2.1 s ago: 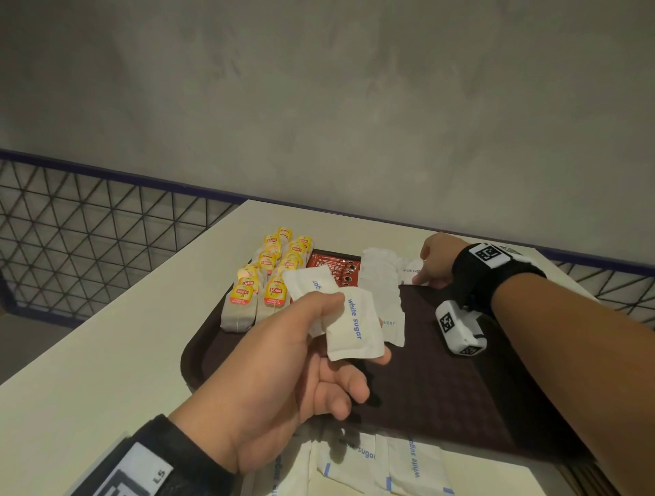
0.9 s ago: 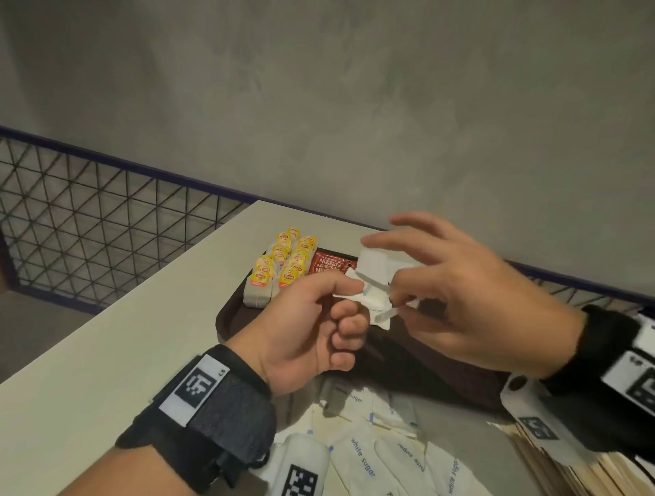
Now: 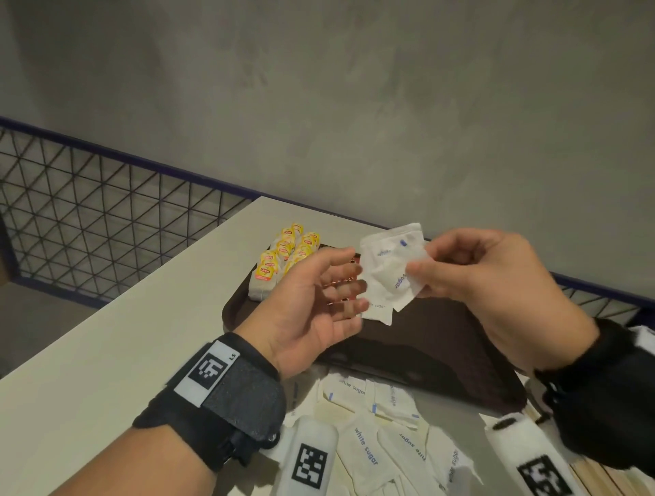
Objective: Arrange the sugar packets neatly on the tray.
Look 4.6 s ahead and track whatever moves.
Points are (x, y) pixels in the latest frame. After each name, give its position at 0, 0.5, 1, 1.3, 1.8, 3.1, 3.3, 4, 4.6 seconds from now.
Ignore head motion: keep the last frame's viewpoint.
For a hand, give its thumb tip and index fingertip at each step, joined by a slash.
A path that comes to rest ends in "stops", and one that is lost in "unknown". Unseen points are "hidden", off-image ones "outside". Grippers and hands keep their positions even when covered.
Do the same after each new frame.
small stack of white sugar packets: (394, 266) (404, 287) (392, 291) (401, 292) (414, 275) (405, 278) stops
bunch of white sugar packets: (399, 460) (399, 460) (399, 460) (399, 460) (399, 460) (399, 460) (399, 460) outside outside
left hand: (360, 251)/(369, 272) (368, 279)/(373, 281) (376, 293)/(386, 292) (380, 301)/(386, 297) (377, 302)/(386, 306) (371, 260)/(367, 263) (371, 399)/(354, 384) outside outside
right hand: (409, 269)/(418, 269) (423, 273)/(413, 248) (385, 281)/(384, 253) (406, 290)/(406, 285) (420, 276)/(420, 268) (413, 338)/(419, 332) outside/(418, 427) outside/(379, 476) outside

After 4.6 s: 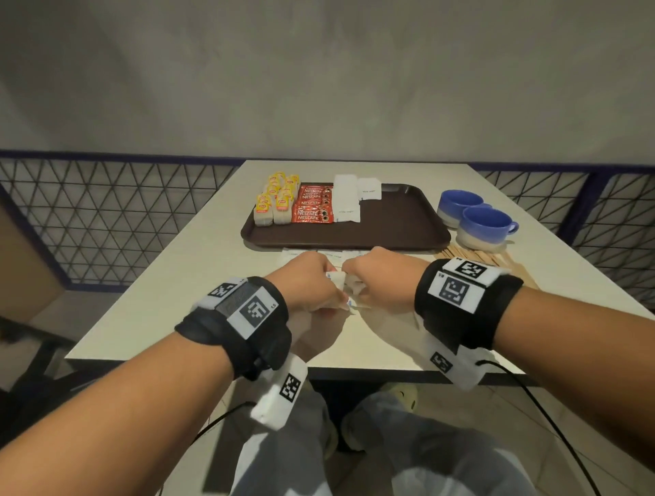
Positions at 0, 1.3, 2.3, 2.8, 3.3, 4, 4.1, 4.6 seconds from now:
bunch of white sugar packets: (342, 287) (351, 209) (336, 204) (338, 204) (339, 205) (330, 200) stops
left hand: (349, 305)/(338, 288) (333, 215)/(348, 204) (349, 199)/(349, 189) (350, 201)/(347, 191) (352, 203)/(351, 192) (347, 202)/(347, 187) (347, 200)/(347, 187) (345, 200)/(344, 192)
right hand: (353, 290)/(354, 287) (365, 202)/(352, 194) (355, 198)/(358, 184) (358, 199)/(356, 195) (363, 197)/(358, 198) (361, 195)/(356, 198) (361, 196)/(356, 200) (362, 197)/(359, 195)

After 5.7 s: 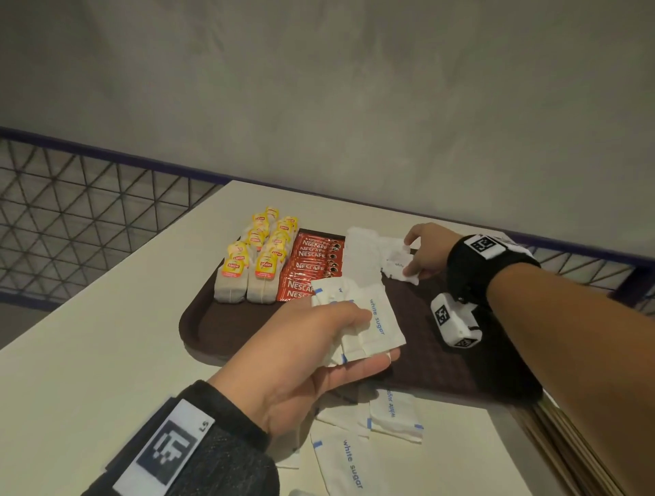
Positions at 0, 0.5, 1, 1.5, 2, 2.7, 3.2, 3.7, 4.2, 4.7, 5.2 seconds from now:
bunch of white sugar packets: (360, 320) (357, 317) (354, 310) (353, 300) (358, 303) (343, 314) (345, 325) (349, 322) (353, 324) (349, 321) (348, 316)
white sugar packet: (377, 317) (372, 315) (368, 309) (381, 301) (411, 297) (397, 306) (457, 222) (402, 267) (398, 268) stops
left hand: (375, 318)/(377, 296) (359, 316)/(369, 313) (364, 310)/(364, 288) (370, 302)/(360, 279) (371, 311)/(371, 282) (376, 293)/(370, 279) (358, 304)/(356, 292) (354, 320)/(359, 294) (361, 322)/(360, 294) (351, 314)/(347, 288) (352, 310)/(340, 284)
right hand: (406, 276)/(406, 251) (393, 280)/(408, 270) (394, 269)/(408, 240) (395, 271)/(394, 294) (419, 300)/(410, 288) (397, 305)/(388, 305) (462, 233)/(458, 231) (412, 271)/(405, 264) (393, 280)/(408, 257) (398, 275)/(407, 242) (396, 281)/(403, 251)

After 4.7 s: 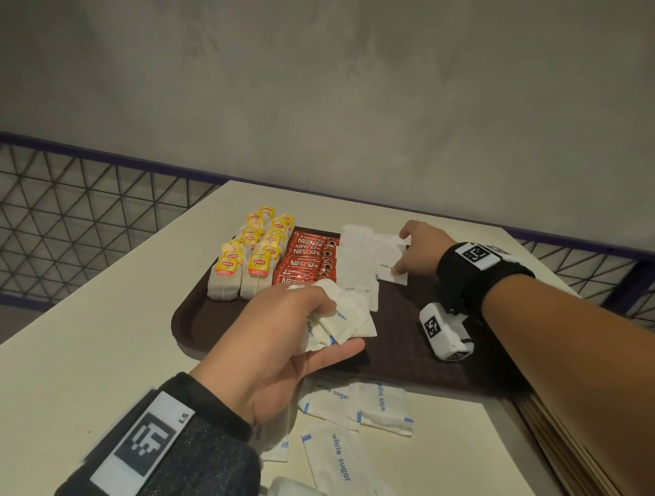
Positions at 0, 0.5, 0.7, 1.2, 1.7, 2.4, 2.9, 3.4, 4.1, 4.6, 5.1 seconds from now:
bunch of white sugar packets: (339, 316) (337, 312) (339, 309) (361, 315) (372, 331) (334, 316) (337, 320) (338, 317) (317, 307) (326, 306) (325, 305)
white sugar packet: hidden hidden hidden outside outside (389, 300) (391, 298) (395, 297) (427, 245) (403, 275) (396, 280)
left hand: (340, 309)/(337, 284) (341, 305)/(331, 280) (337, 310)/(338, 281) (366, 311)/(361, 297) (384, 324)/(374, 304) (365, 289)/(370, 285) (370, 284)/(377, 285) (377, 308)/(372, 288) (329, 295)/(345, 285) (335, 294)/(340, 277) (339, 296)/(338, 277)
right hand: (393, 272)/(402, 239) (391, 278)/(398, 247) (389, 266)/(404, 238) outside outside (375, 299)/(363, 301) (386, 302)/(376, 303) (395, 300)/(388, 297) (434, 246)/(432, 236) (412, 284)/(408, 271) (388, 287)/(405, 269)

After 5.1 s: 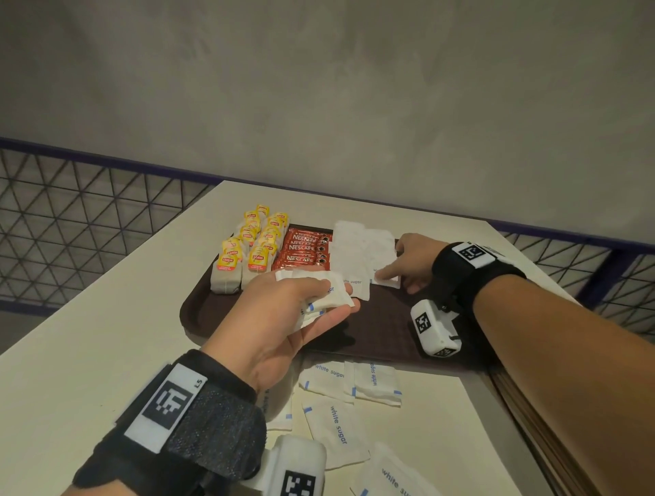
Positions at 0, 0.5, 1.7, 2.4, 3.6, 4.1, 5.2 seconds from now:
bunch of white sugar packets: (321, 294) (330, 298) (332, 293) (333, 308) (341, 303) (325, 296) (316, 291)
white sugar packet: hidden hidden (408, 263) (373, 288) (383, 290) (364, 303) (438, 236)
left hand: (333, 285)/(332, 268) (339, 298)/(337, 269) (336, 291)/(353, 272) (350, 264)/(358, 280) (366, 287)/(361, 283) (360, 272)/(352, 285) (313, 286)/(320, 266)
right hand: (378, 278)/(394, 261) (380, 280)/(391, 256) (409, 271)/(405, 264) (377, 298)/(363, 293) (380, 290)/(368, 290) (363, 306)/(348, 296) (435, 245)/(429, 239)

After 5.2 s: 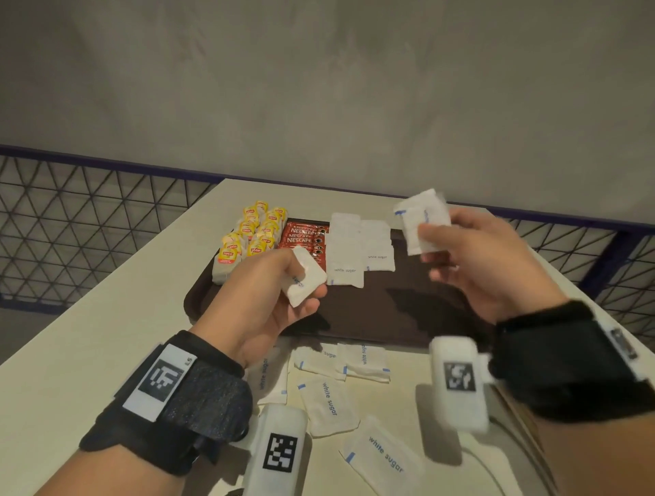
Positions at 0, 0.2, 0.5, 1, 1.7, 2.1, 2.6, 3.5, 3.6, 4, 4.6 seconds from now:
bunch of white sugar packets: (304, 275) (314, 268) (315, 263) (317, 263) (338, 266) (391, 264) (343, 257) (387, 268) (386, 271) (389, 277) (389, 277)
white sugar packet: (423, 221) (397, 231) (385, 264) (381, 266) (378, 266) (378, 266) (378, 266) hidden hidden hidden hidden
left hand: (305, 272)/(311, 253) (310, 265)/(315, 247) (314, 261)/(314, 247) (316, 260)/(312, 253) (324, 260)/(327, 257) (301, 243)/(319, 253) (351, 276)/(345, 263) (308, 243)/(328, 259) (310, 245)/(325, 258) (319, 255)/(319, 265) (272, 417)/(280, 379)
right hand: (419, 230)/(415, 224) (401, 236)/(399, 230) (394, 267)/(389, 262) (374, 280)/(389, 248) (336, 255)/(341, 254) (399, 256)/(400, 256) (340, 243)/(336, 248) (389, 261)/(396, 260) (385, 257)/(396, 257) (335, 368)/(338, 350) (329, 456)/(344, 434)

